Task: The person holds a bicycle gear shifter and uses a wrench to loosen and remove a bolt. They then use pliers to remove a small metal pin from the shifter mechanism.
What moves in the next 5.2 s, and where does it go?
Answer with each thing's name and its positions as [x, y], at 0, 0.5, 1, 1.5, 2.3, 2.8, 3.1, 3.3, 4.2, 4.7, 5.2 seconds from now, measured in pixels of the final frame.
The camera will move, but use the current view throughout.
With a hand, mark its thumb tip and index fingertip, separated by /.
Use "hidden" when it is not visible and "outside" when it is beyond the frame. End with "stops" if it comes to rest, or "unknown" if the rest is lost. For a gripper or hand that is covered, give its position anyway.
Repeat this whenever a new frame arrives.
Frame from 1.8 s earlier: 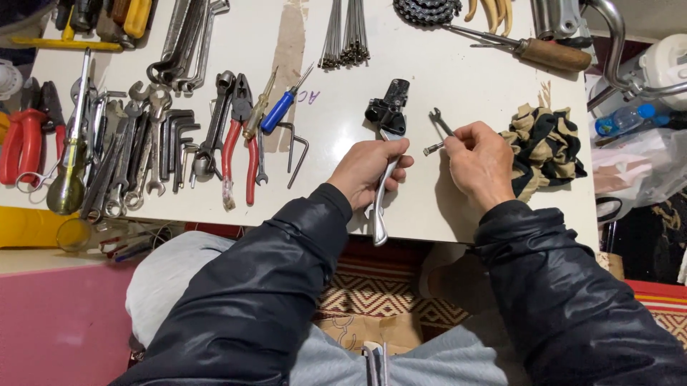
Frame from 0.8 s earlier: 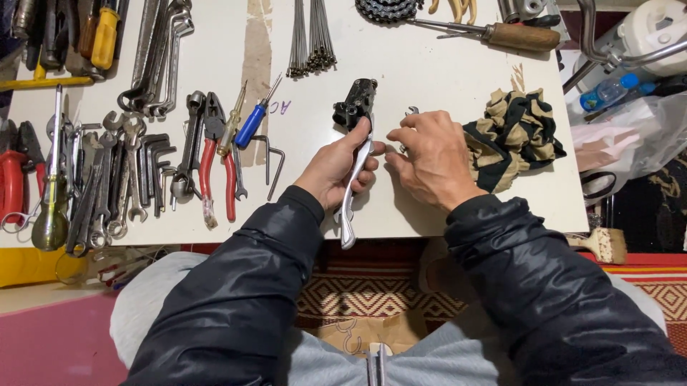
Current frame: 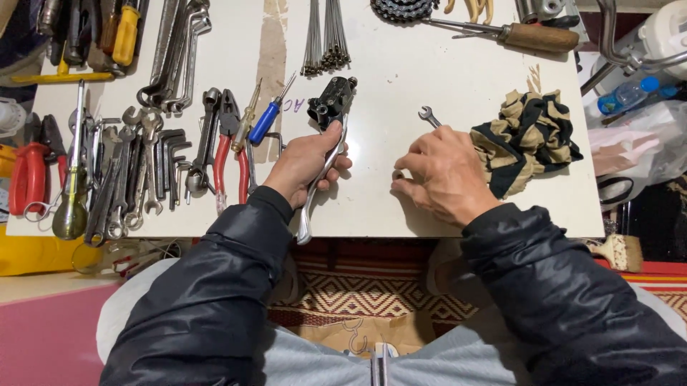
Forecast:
black shifter housing: [332, 102] [320, 107] [319, 109] [327, 96] [327, 96] [330, 98] [332, 97] [334, 100] [337, 86] [350, 79] [356, 77]
silver lever blade: [315, 187] [327, 198] [340, 189] [342, 188] [342, 188] [342, 188] [342, 188] [353, 189] [433, 134] [461, 126] [471, 173]
silver double open-end wrench: hidden hidden hidden hidden [358, 136] [381, 146] [377, 135] [382, 125] stops
small metal nut: hidden [407, 179] [417, 164] [427, 148] hidden hidden hidden [419, 131] stops
left hand: [337, 122]/[343, 150] [346, 140]/[328, 146] [330, 154]/[330, 153] [310, 140]/[313, 140] [357, 96]/[348, 91] [347, 101]/[311, 92] [352, 99]/[318, 96] [352, 108]/[334, 113] [352, 74]/[339, 89] [353, 63]/[355, 90] [363, 54]/[365, 88]
right hand: [396, 183]/[400, 170] [417, 181]/[423, 170] [417, 173]/[420, 167] [437, 140]/[434, 135] [380, 172]/[380, 173] [399, 176]/[405, 171] [384, 167]/[399, 170] [335, 168]/[364, 163] [412, 141]/[420, 129] [455, 119]/[464, 111] [414, 58]/[406, 78]

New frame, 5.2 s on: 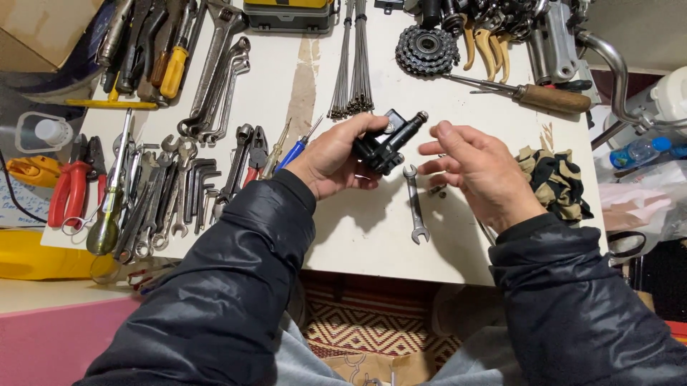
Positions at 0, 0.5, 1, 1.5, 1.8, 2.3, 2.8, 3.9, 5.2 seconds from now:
black shifter housing: [386, 142] [409, 136] [406, 134] [410, 133] [406, 138] [391, 141] [375, 134] [372, 131] [359, 134]
silver lever blade: [485, 228] [485, 228] [485, 228] [485, 228] [485, 228] [485, 228] [485, 228] [475, 161] [463, 140]
small dark open-end wrench: [451, 180] [451, 180] [451, 180] [451, 180] [451, 180] [451, 180] [451, 180] [451, 180] [424, 182]
left hand: [391, 115]/[389, 141] [393, 108]/[407, 138] [394, 110]/[403, 136] [389, 89]/[405, 133] [408, 107]/[416, 145] [400, 110]/[404, 131] [381, 101]/[383, 126] [377, 96]/[376, 123] [371, 98]/[370, 124]
right hand: [437, 123]/[427, 134] [445, 119]/[437, 124] [442, 120]/[435, 125] [448, 119]/[441, 129] [442, 123]/[436, 130] [442, 123]/[424, 128] [439, 197]/[431, 176] [471, 155]/[481, 141] [436, 184]/[438, 179]

